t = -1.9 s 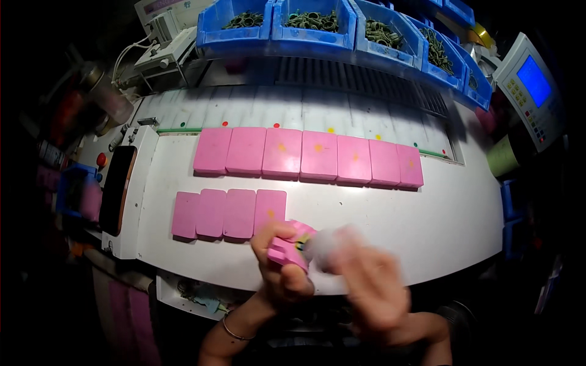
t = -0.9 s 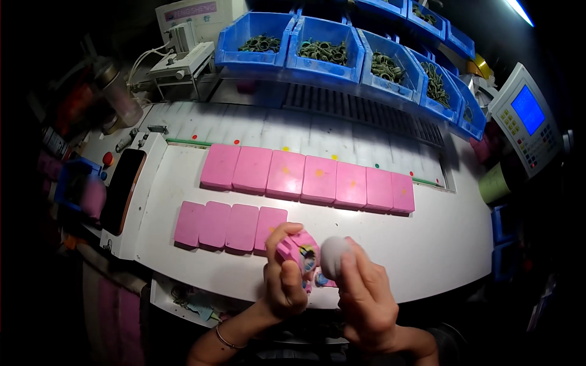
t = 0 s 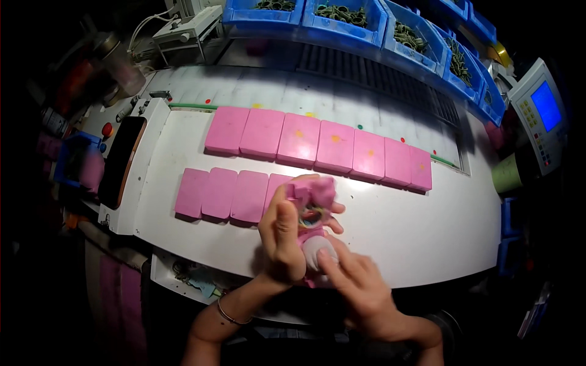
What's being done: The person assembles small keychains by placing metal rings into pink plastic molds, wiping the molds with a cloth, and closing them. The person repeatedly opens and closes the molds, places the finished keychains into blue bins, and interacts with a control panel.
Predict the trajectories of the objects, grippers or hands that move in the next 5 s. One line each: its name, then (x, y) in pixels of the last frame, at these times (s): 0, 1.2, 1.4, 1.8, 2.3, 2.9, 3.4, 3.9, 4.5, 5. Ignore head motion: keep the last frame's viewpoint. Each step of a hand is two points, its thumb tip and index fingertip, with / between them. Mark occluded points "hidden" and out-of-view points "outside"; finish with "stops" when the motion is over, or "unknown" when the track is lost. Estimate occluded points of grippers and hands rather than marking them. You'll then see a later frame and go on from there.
pink rubber mold with blue cavity: (311, 209) (302, 262) (297, 265) (312, 276) (331, 274) (348, 278) (344, 272) (364, 280) (356, 273) (359, 295)
tied gray cloth pouch: (321, 256) (389, 245) stops
pink mold insert with blue plug: hidden (365, 228) (344, 249) (323, 278) (331, 274) (340, 277) (338, 279) (356, 275) (344, 265) hidden
left hand: (279, 201)/(315, 182) (302, 259)/(302, 220) (287, 265)/(303, 224) (301, 297)/(319, 245) (313, 295)/(328, 243) (335, 277)/(345, 252) (305, 238)/(327, 231) (333, 254)/(368, 250) (316, 249)/(357, 254) (330, 322)/(367, 278)
right hand: (342, 287)/(328, 248) (366, 220)/(375, 222) (353, 246)/(359, 246) (330, 277)/(334, 276) (326, 272)/(326, 262) (341, 278)/(332, 270) (341, 302)/(329, 290) (356, 279)/(366, 257) (348, 307)/(361, 282) (360, 303)/(386, 290)

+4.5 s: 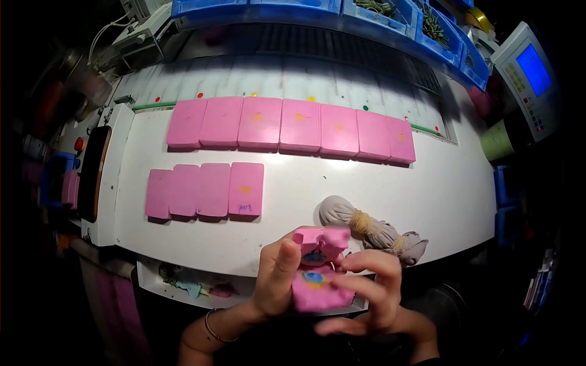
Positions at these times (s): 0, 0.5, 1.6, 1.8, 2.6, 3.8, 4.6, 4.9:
pink rubber mold with blue cavity: (320, 268) (328, 293) (140, 69) (141, 68) (111, 68) hidden hidden hidden
pink rubber mold with blue writing: (246, 189) (246, 189) (245, 193) (246, 196) (277, 224) (287, 222) (286, 254) (283, 251)
left hand: (277, 242)/(332, 240) (298, 324)/(345, 267) (155, 76)/(150, 76) (152, 76)/(143, 73) (301, 248)/(285, 182) (270, 207)/(302, 212) (272, 217)/(306, 238) (265, 211)/(299, 238)
right hand: (328, 300)/(336, 274) (337, 297)/(363, 282) (249, 226)/(246, 165) (248, 229)/(253, 163) (291, 232)/(294, 227) (286, 250)/(307, 214) (310, 226)/(306, 209) (297, 243)/(301, 228)

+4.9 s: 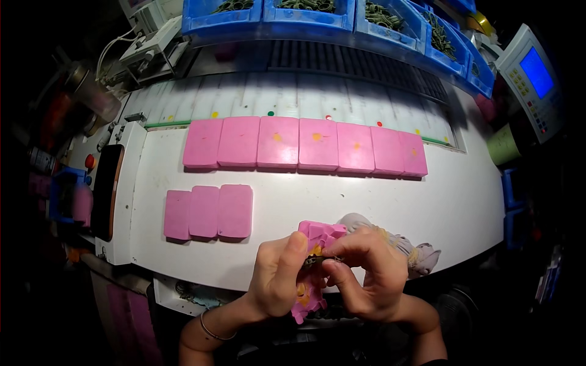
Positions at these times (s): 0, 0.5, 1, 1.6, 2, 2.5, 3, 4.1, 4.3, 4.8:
pink rubber mold with blue writing: (313, 270) (314, 270) (314, 304) (319, 302) (323, 307) (320, 307) hidden (310, 312) (304, 307) (310, 293)
dark green ring: (316, 261) (317, 266) (323, 262) (327, 269) (328, 282) (338, 291) (346, 302) (350, 281) (346, 282) (350, 268)
left hand: (296, 232)/(326, 256) (295, 223)/(325, 263) (331, 291)/(332, 263) (333, 282)/(340, 267) (335, 288)/(344, 273) (328, 288)/(345, 270) (316, 296)/(339, 274) (316, 286)/(324, 275) (320, 284)/(322, 269) (322, 269)/(330, 254)
right hand: (325, 261)/(330, 247) (327, 279)/(337, 268) (340, 281)/(352, 260) (346, 280)/(345, 289) (357, 301)/(363, 296) (355, 297)/(363, 282) (356, 298)/(349, 286) (347, 291)/(344, 269) (352, 295)/(350, 265) (371, 273)/(369, 245)

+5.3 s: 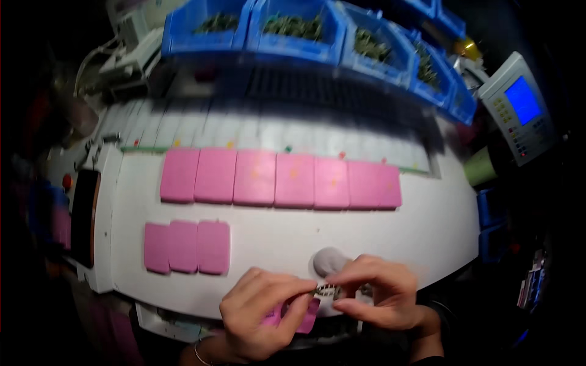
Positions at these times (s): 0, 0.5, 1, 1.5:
pink rubber mold with blue writing: (295, 315) (287, 321) (278, 327) (297, 327)
left hand: (303, 292)/(309, 280) (296, 288)/(294, 258) (289, 303)/(287, 290) (307, 308)/(299, 297)
right hand: (336, 302)/(332, 281) (400, 37)/(402, 47) (321, 318)/(313, 301) (332, 316)/(324, 301)

